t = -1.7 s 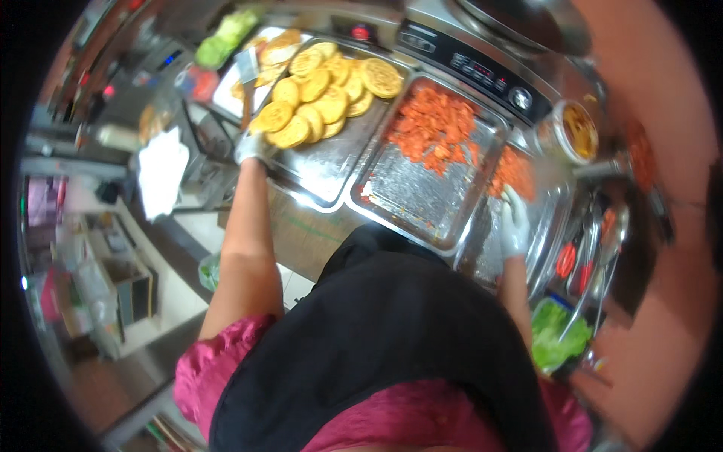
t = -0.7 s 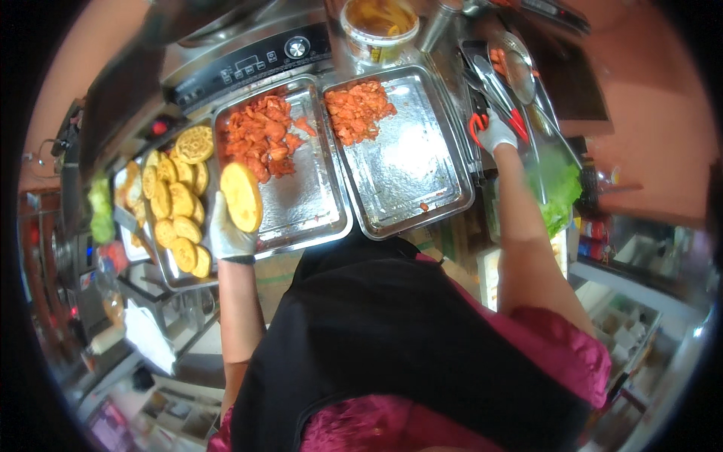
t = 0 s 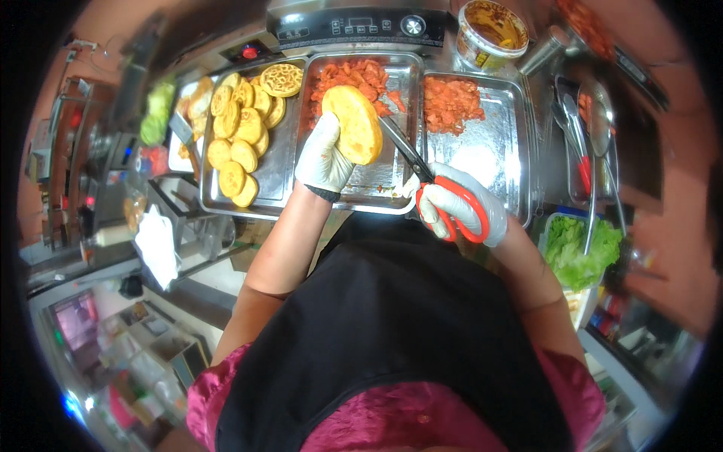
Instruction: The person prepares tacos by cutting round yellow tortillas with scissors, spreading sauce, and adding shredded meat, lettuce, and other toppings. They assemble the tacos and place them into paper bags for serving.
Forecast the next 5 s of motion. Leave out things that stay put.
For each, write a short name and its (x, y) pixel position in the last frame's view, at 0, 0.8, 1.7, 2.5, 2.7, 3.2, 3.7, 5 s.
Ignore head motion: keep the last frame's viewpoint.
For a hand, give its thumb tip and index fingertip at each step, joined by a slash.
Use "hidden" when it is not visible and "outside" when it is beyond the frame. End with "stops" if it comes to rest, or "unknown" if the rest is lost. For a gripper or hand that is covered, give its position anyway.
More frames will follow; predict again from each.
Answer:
round yellow flatbread: (352, 124) (344, 131) (368, 148) (374, 168) (367, 166) (352, 136) (358, 145) (356, 167)
red-handled scissors: (435, 186) (429, 191) (436, 191) (439, 193) (441, 190) (431, 186) (428, 183) (421, 199)
left hand: (328, 115)/(345, 97) (322, 121)/(328, 105) (357, 141)/(356, 121) (370, 164)/(370, 146) (368, 165)/(371, 136) (342, 140)/(343, 110) (348, 150)/(342, 120) (351, 177)/(345, 150)
right hand: (429, 192)/(422, 198) (429, 195)/(416, 211) (419, 191)/(425, 208) (429, 197)/(433, 214) (434, 189)/(438, 216) (413, 189)/(414, 201) (417, 186)/(421, 207) (400, 214)/(412, 212)

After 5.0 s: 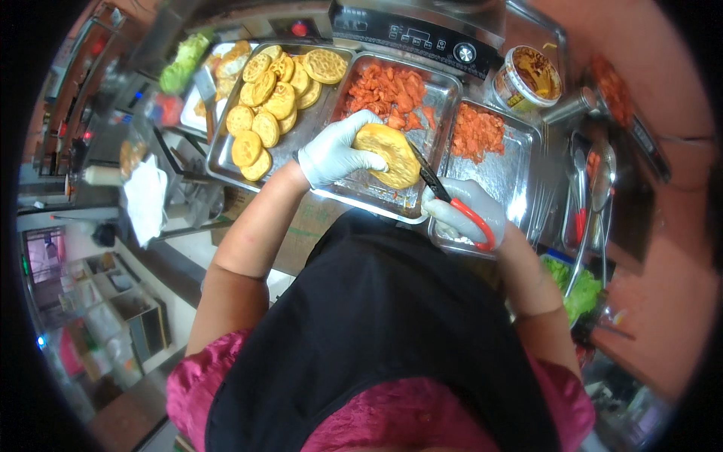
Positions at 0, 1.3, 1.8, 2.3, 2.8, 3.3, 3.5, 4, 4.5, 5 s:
round yellow flatbread: (386, 156) (365, 166) stops
red-handled scissors: (447, 199) (462, 202) (443, 193) (443, 186) (436, 178) (447, 185) (440, 188) (429, 193) (436, 201) (436, 200)
left hand: (382, 163)/(383, 136) (314, 100)/(308, 73) (312, 91)/(312, 51) (275, 104)/(271, 82) (264, 104)/(260, 80) (209, 140)/(205, 137) (234, 148)/(226, 140) (283, 142)/(278, 121) (270, 127)/(271, 116) (295, 124)/(294, 105)
right hand: (427, 208)/(434, 210) (446, 206)/(451, 217) (430, 193)/(436, 207) (429, 187)/(433, 200) (420, 181)/(423, 190) (433, 185)/(434, 198) (427, 189)/(428, 201) (417, 195)/(418, 207) (425, 204)/(423, 215) (425, 200)/(422, 212)

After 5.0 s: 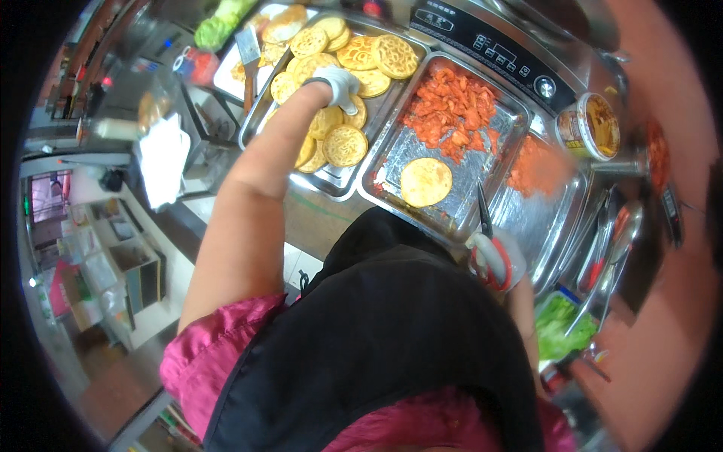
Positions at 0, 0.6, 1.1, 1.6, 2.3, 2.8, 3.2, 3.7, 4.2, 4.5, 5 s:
large browned yellow flatbread: (317, 70) (437, 108) (450, 124) (464, 147) (464, 180) (446, 154) (449, 158) (455, 181) (438, 159) (449, 177) (457, 174)
red-handled scissors: (488, 237) (489, 213) (505, 228) (505, 228) (512, 233) (491, 225) (488, 228) (499, 230) (486, 230) (489, 228) (494, 229)
left hand: (350, 114)/(350, 91) (421, 103)/(439, 87) (444, 123)/(447, 93) (462, 149)/(460, 118) (454, 180)/(462, 153) (413, 103)/(453, 117) (420, 101)/(442, 123) (462, 140)/(453, 141) (401, 102)/(426, 121) (441, 122)/(444, 138) (460, 123)/(454, 130)
right hand: (478, 235)/(472, 245) (483, 216)/(468, 218) (502, 225)/(483, 235) (494, 225)/(483, 221) (495, 232)/(488, 245) (483, 219)/(472, 232) (470, 226)/(467, 231) (480, 226)/(481, 243) (473, 224)/(467, 240) (470, 226)/(468, 238) (478, 222)/(474, 230)

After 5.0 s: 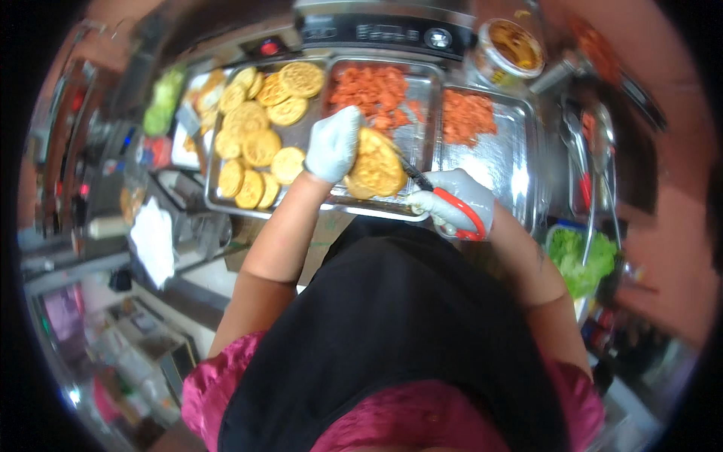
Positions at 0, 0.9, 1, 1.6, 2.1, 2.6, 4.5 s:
large browned yellow flatbread: (377, 162) (406, 132) (428, 135) (431, 127) (414, 137) (414, 144) (441, 74)
red-handled scissors: (435, 195) (547, 173) stops
yellow-handled sauce brush: (523, 52) (523, 52) (523, 52) (523, 52) (523, 52) (523, 52) (547, 39)
left hand: (354, 116)/(358, 124) (388, 83)/(412, 106) (401, 85)/(426, 106) (434, 141)/(419, 125) (407, 140)/(411, 142) (356, 98)/(407, 123) (407, 52)/(445, 50)
right hand: (408, 195)/(417, 205) (505, 151)/(505, 133) (469, 159)/(460, 138) (445, 149)/(441, 131) (416, 148)/(424, 127) (421, 149)/(426, 132) (575, 53)/(568, 50)

